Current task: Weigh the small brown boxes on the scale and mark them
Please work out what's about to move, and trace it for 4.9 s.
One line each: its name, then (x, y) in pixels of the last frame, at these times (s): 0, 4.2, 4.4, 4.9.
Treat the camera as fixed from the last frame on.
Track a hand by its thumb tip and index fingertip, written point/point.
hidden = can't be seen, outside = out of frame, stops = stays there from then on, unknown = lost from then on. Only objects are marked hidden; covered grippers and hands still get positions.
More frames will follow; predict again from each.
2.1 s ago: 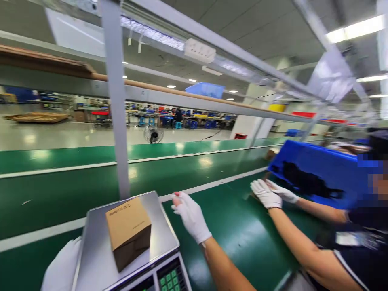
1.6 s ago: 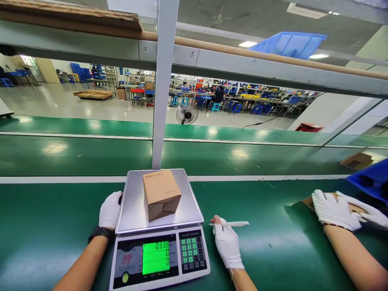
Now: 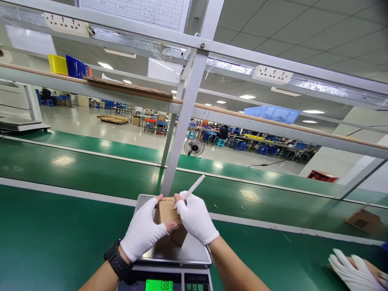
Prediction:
small brown cardboard box: (171, 221) outside hidden hidden
white pen: (191, 190) hidden (248, 278) (229, 210)
left hand: (176, 223)/(161, 197) (123, 222)/(123, 220) (125, 221)/(123, 221) (172, 218)/(156, 193)

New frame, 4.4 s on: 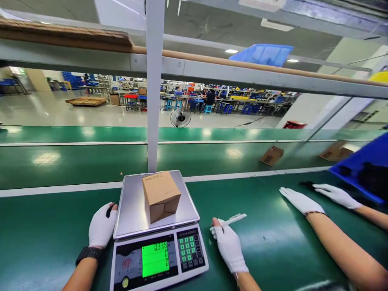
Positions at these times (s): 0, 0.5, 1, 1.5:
white pen: (230, 221) (210, 175) (176, 164) (177, 163)
left hand: (115, 205)/(115, 205) (153, 196)/(137, 174) (157, 197)/(146, 176) (157, 196)/(146, 176)
right hand: (214, 218)/(213, 229) (182, 178)/(183, 187) (159, 173)/(165, 186) (160, 170)/(167, 185)

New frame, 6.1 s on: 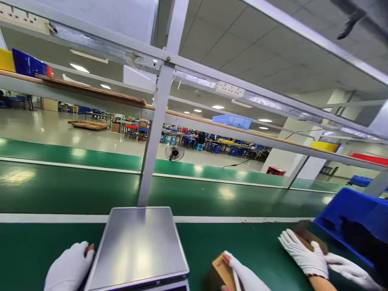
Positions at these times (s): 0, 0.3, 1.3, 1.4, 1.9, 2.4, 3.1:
small brown cardboard box: (221, 274) (219, 260) (145, 239) (145, 239) (145, 239) (146, 236) (147, 234)
white pen: (236, 280) (231, 253) (213, 269) (215, 272) (208, 217) (165, 198) (162, 199)
left hand: (89, 245)/(85, 257) (91, 247)/(86, 260) (90, 249)/(84, 260) (89, 250)/(81, 266) (122, 238)/(108, 217) (147, 238)/(134, 212) (147, 238)/(135, 213)
right hand: (244, 259)/(245, 242) (215, 240)/(222, 225) (199, 268)/(199, 287) (198, 265)/(197, 281) (191, 221)/(191, 238) (147, 206)/(151, 222) (146, 207)/(151, 222)

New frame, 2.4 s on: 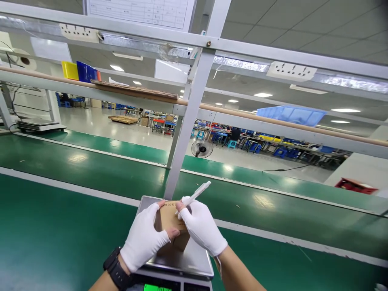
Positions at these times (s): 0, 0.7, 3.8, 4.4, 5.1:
small brown cardboard box: (173, 226) (174, 225) hidden (34, 217) (34, 217)
small brown cardboard box: hidden hidden (180, 226) (180, 226) (172, 223)
white pen: (195, 196) (192, 196) hidden outside (200, 202)
left hand: (176, 230)/(164, 203) (176, 229)/(164, 204) (125, 219)/(124, 218) (125, 224)/(123, 224) (175, 231)/(161, 202)
right hand: (177, 201)/(180, 216) (176, 201)/(180, 217) (210, 213)/(208, 202) (222, 268)/(220, 281) (180, 205)/(182, 220)

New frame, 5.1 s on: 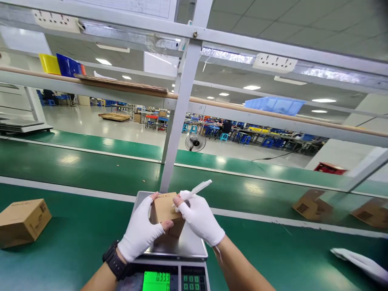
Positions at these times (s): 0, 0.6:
white pen: (193, 192) (185, 188)

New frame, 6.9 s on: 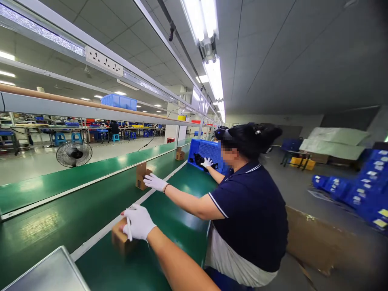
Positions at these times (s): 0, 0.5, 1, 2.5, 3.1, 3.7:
small brown cardboard box: (123, 235) (144, 261) (148, 273) outside outside outside
white pen: (129, 227) (166, 267) (156, 273) (135, 240) outside outside
right hand: (120, 230)/(121, 217) outside/(156, 248) (145, 272)/(143, 245) (115, 260)/(119, 274) outside outside

